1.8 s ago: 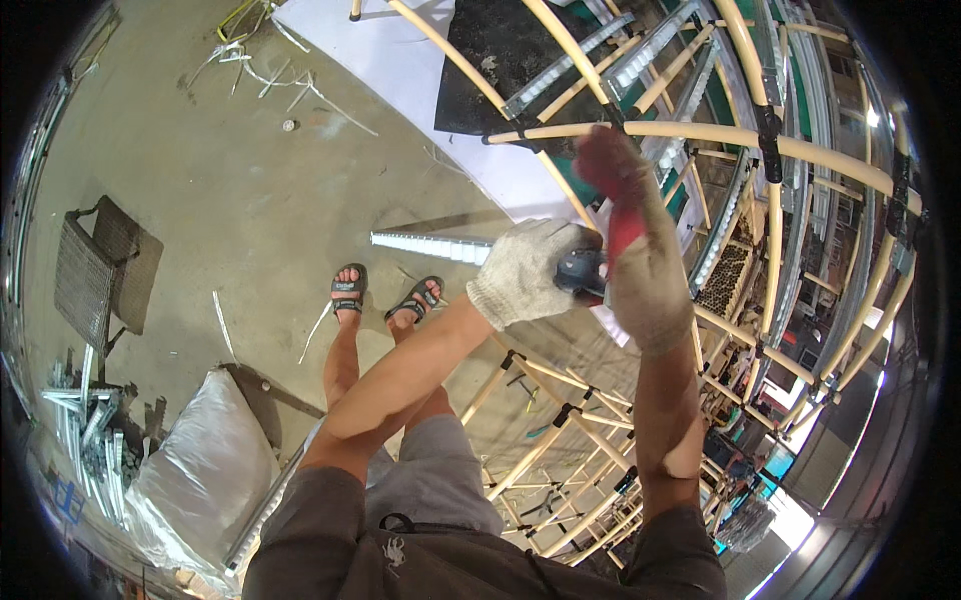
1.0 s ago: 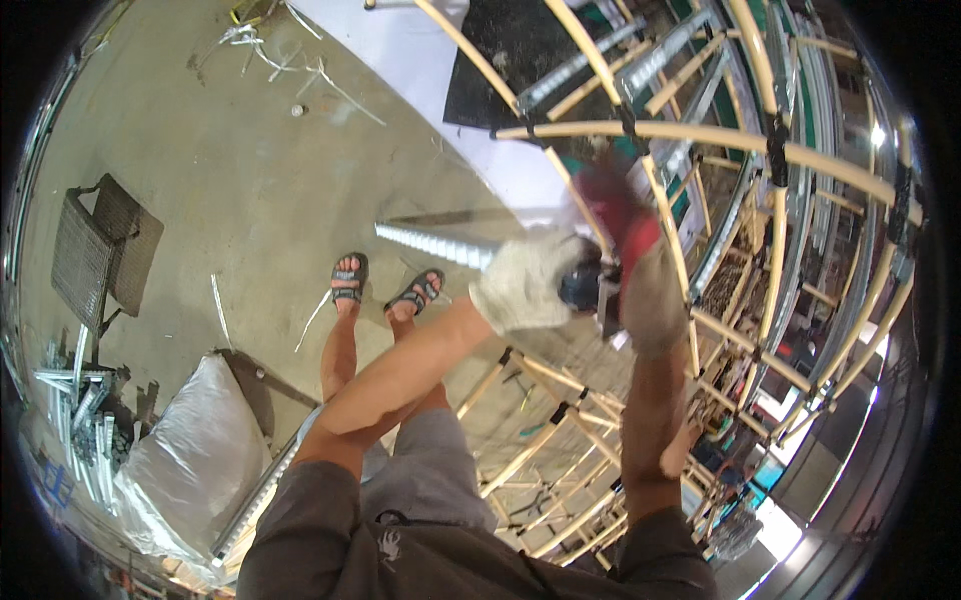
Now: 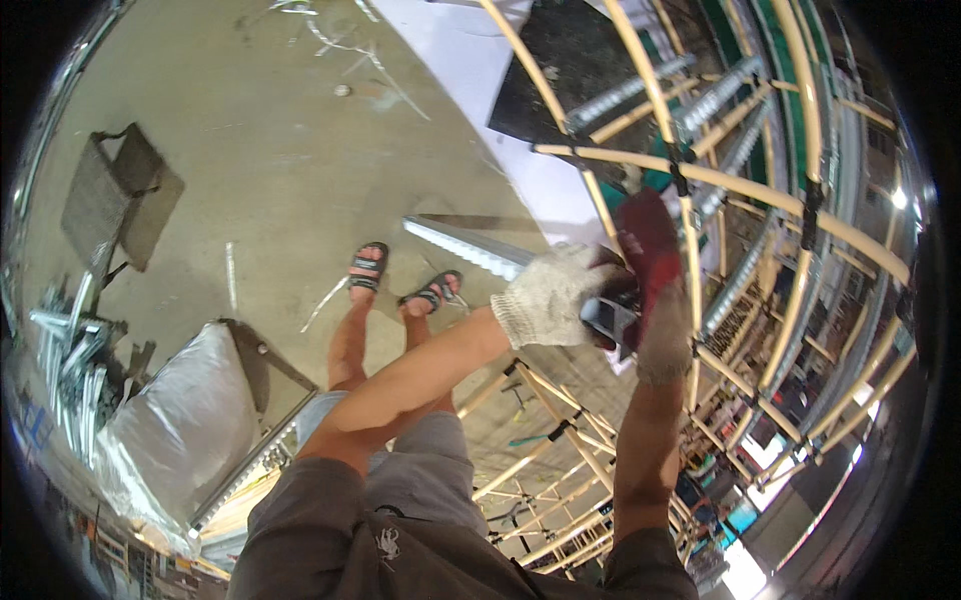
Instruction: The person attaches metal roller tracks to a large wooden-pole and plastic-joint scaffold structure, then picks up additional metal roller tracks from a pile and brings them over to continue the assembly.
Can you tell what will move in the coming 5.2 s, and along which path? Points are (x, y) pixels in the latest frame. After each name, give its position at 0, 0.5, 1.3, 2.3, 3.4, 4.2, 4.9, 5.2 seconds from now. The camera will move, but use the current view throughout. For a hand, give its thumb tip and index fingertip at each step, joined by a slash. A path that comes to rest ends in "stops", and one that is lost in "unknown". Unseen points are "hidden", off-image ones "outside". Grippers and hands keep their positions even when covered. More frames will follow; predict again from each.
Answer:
metal roller track: (483, 250) (453, 147) (535, 317) (644, 285) (673, 183) (723, 162) (690, 190) (690, 190)
left hand: (597, 338)/(625, 278) (385, 104)/(343, 84) outside/(349, 18) (511, 256)/(512, 230) (460, 267)/(462, 237) (458, 261)/(461, 235) (447, 269)/(445, 239) (407, 250)/(396, 230)
right hand: (706, 244)/(674, 195) (560, 264)/(545, 249) (424, 359)/(440, 346) (502, 370)/(501, 368) (601, 155)/(598, 163) (581, 153)/(580, 158) (604, 212)/(599, 211) (507, 319)/(503, 318)

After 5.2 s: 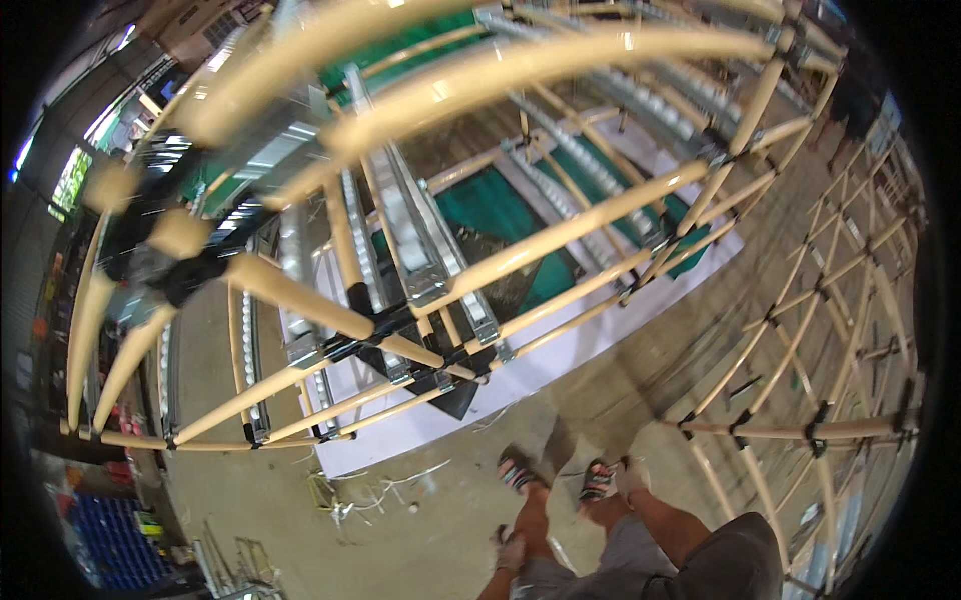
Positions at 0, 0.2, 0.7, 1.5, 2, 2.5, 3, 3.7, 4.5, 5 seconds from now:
left hand: (512, 532)/(500, 529) (466, 566)/(469, 569) outside outside outside outside outside outside outside outside
right hand: (605, 459)/(607, 456) (652, 496)/(655, 491) (455, 472)/(458, 474) (258, 565)/(260, 563) outside outside outside outside outside outside

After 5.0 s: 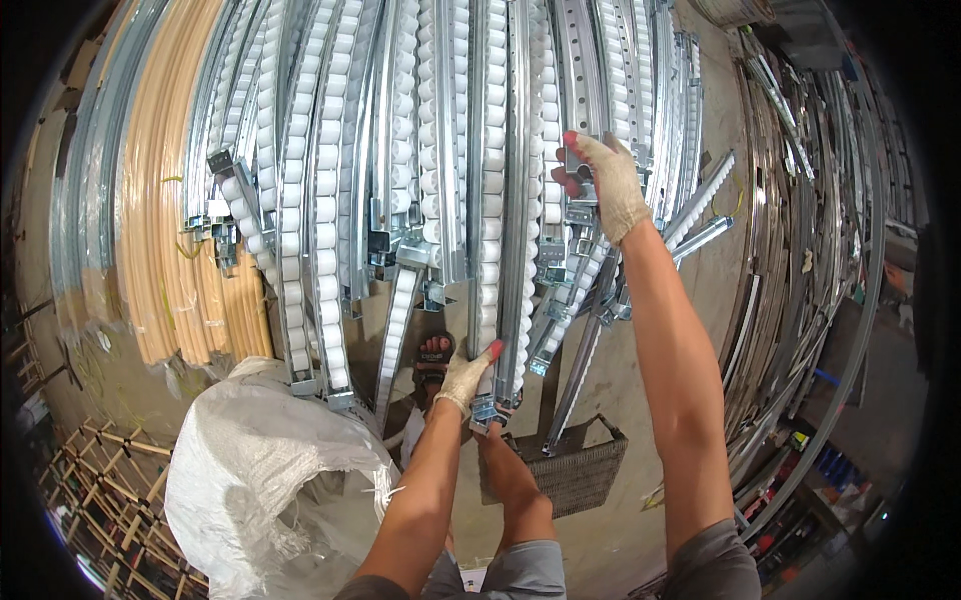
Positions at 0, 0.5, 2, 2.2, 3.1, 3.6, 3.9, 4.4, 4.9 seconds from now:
bundle of metal roller tracks: (506, 195) (512, 216) (634, 559) outside outside outside outside outside outside
left hand: (498, 346)/(486, 336) (491, 335)/(482, 326) (586, 587)/(568, 567) outside outside outside outside outside outside
right hand: (569, 143)/(569, 147) (517, 372)/(546, 347) (614, 577)/(565, 566) outside outside outside outside outside outside

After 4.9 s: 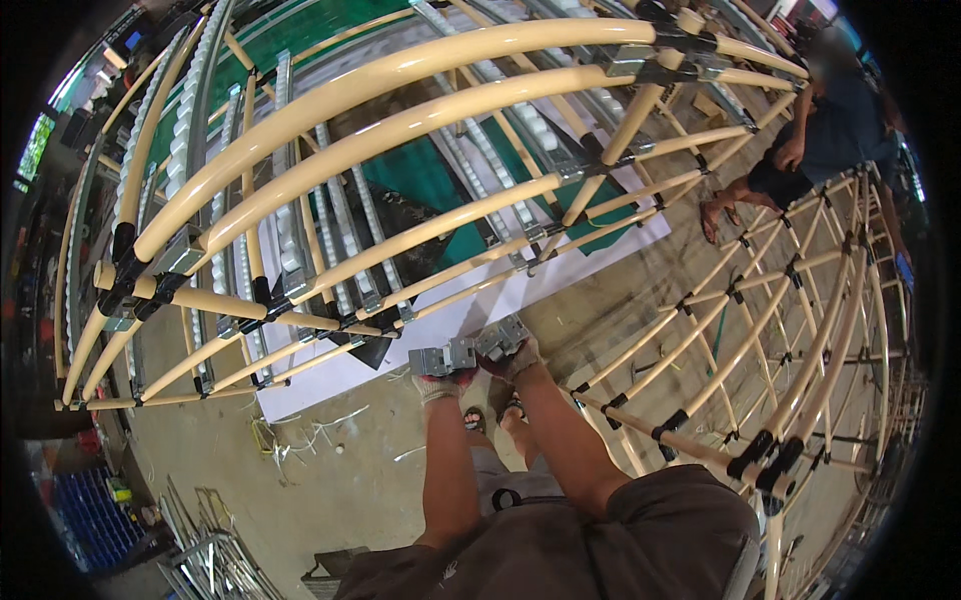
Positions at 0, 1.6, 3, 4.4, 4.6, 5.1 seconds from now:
bundle of metal roller tracks: (468, 348) (406, 308) (447, 316) (450, 306) stops
metal roller track: hidden hidden hidden (431, 344) (433, 355) (444, 431)
left hand: (415, 348)/(438, 336) (392, 300)/(403, 289) (391, 286)/(406, 285) (421, 332)/(434, 338) (423, 344)/(439, 352) (436, 449)/(434, 463)
right hand: (507, 330)/(503, 321) (450, 261)/(444, 287) (757, 475)/(763, 488) (640, 446)/(641, 443) (640, 443)/(639, 441) (604, 424)/(602, 423)

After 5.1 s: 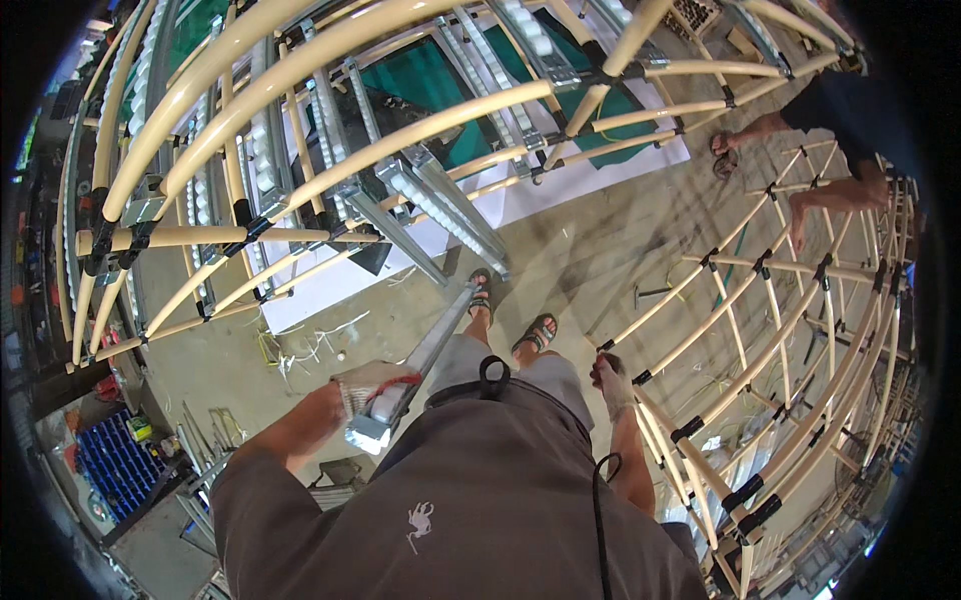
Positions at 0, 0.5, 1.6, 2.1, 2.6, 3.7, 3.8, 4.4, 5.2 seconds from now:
metal roller track: (428, 352) (633, 377) (692, 130) (618, 3) outside (611, 13) (607, 13) hidden hidden
left hand: (418, 372)/(417, 385) (508, 377)/(494, 386) (481, 49)/outside outside outside/(362, 4) (338, 8)/(281, 5) outside/(297, 6) (322, 235)/(297, 237) (436, 282)/(406, 279)
right hand: (601, 359)/(599, 356) (563, 361)/(548, 378) (640, 153)/(643, 149) (594, 83)/(590, 75) (544, 57)/(540, 48) (593, 125)/(597, 118) (596, 125)/(600, 118) (610, 135)/(612, 121) (434, 178)/(440, 146)

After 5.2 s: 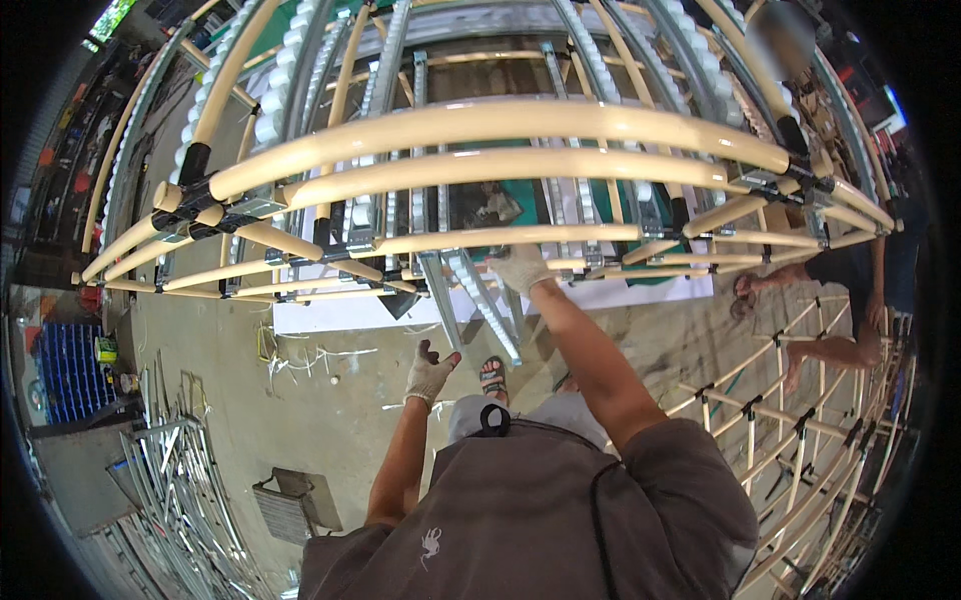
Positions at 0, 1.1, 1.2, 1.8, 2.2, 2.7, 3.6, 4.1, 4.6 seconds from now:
metal roller track: (510, 297) (572, 392) (579, 401) (683, 360) (729, 248) (721, 151) (720, 167) (712, 168) hidden
left hand: (458, 354)/(427, 340) (501, 365)/(500, 345) (519, 360)/(521, 338) (685, 354)/(744, 306) (733, 191)/(764, 138) (734, 160)/(667, 115) (668, 173)/(616, 142) (676, 172)/(621, 141) (692, 314)/(627, 210)
right hand: (492, 263)/(504, 234) (582, 454)/(587, 456) (572, 476)/(577, 480) (592, 477)/(602, 477) (695, 343)/(700, 342) (725, 235)/(729, 239) (733, 241)/(736, 238) (741, 269)/(742, 265) (728, 269)/(731, 267)

